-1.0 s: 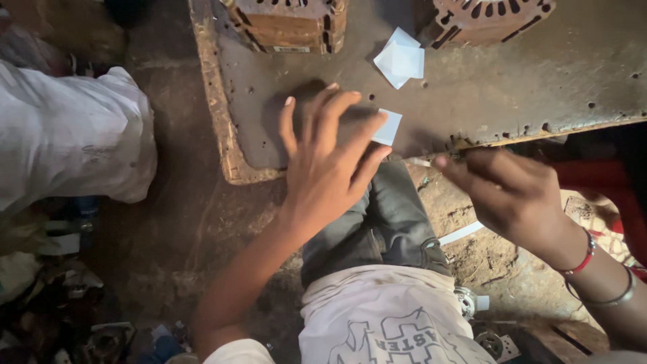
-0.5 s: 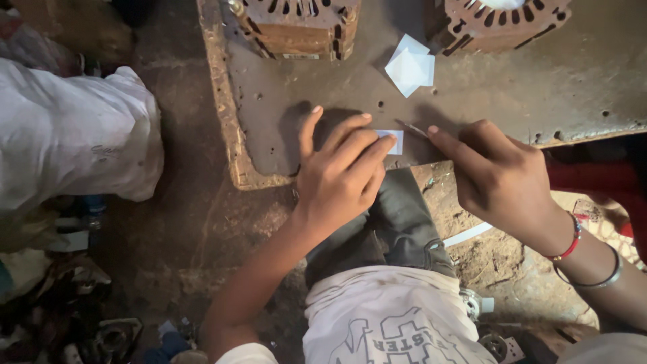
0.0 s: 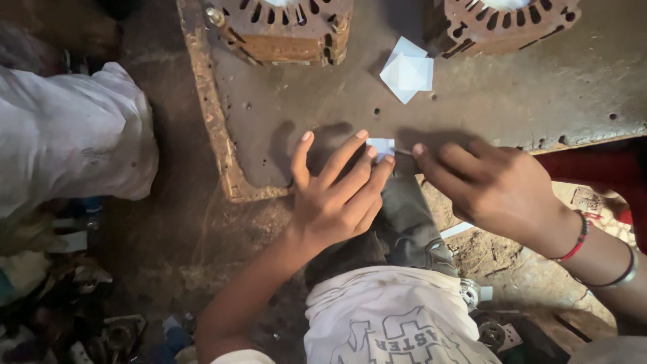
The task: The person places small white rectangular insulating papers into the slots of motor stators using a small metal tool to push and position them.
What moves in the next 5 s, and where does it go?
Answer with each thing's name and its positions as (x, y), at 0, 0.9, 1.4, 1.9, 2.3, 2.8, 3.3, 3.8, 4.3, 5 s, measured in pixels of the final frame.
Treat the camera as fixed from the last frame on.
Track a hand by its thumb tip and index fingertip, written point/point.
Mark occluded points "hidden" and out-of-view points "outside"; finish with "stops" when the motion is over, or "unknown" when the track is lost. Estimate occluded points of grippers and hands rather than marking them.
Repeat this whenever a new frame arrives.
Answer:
thin metal tool: (403, 152) (490, 108) (495, 115) (504, 115) (507, 119) (511, 124) (414, 138) (399, 137) (426, 65) (436, 109)
white insulating paper: hidden hidden hidden hidden hidden (380, 101) (386, 134) (381, 146) (376, 142) (374, 135)
white insulating paper: hidden hidden hidden hidden hidden (405, 60) (396, 151) (398, 141) (415, 124) (441, 100)
left hand: (374, 182)/(385, 158) (270, 5)/outside outside outside (415, 118)/(430, 91) (405, 124)/(397, 96) (396, 178)/(383, 161) (392, 178)/(391, 151) (402, 183)/(393, 142) (401, 176)/(399, 130)
right hand: (459, 179)/(420, 145) (503, 131)/(493, 116) (506, 132)/(493, 118) (514, 133)/(498, 120) (515, 134)/(501, 121) (520, 137)/(506, 124) (458, 161)/(433, 137) (423, 150)/(422, 139) (428, 83)/(444, 87) (442, 119)/(446, 96)

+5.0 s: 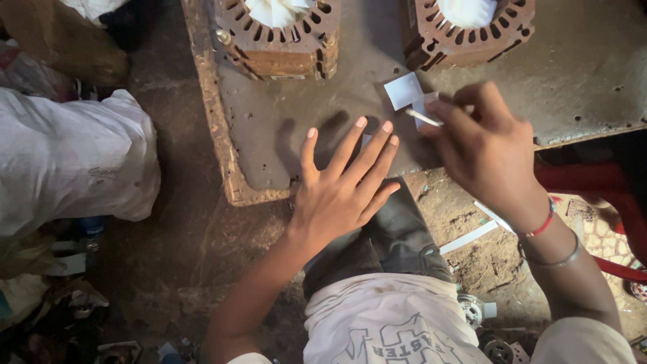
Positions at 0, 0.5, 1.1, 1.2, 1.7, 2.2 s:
thin metal tool: (424, 118) (372, 94) (400, 147) (400, 145) (399, 147) hidden
white insulating paper: (426, 109) (394, 94) (399, 85) stops
white insulating paper: (403, 91) (382, 63) (388, 77) stops
left hand: (396, 182)/(391, 139) (394, 187)/(389, 141) (379, 184)/(394, 161) (377, 181)/(387, 158) (370, 183)/(384, 151) (369, 167)/(385, 146)
right hand: (429, 128)/(431, 107) (401, 97)/(378, 66) (447, 176)/(413, 139) (453, 174)/(412, 143) (445, 179)/(412, 147) (445, 194)/(407, 185)

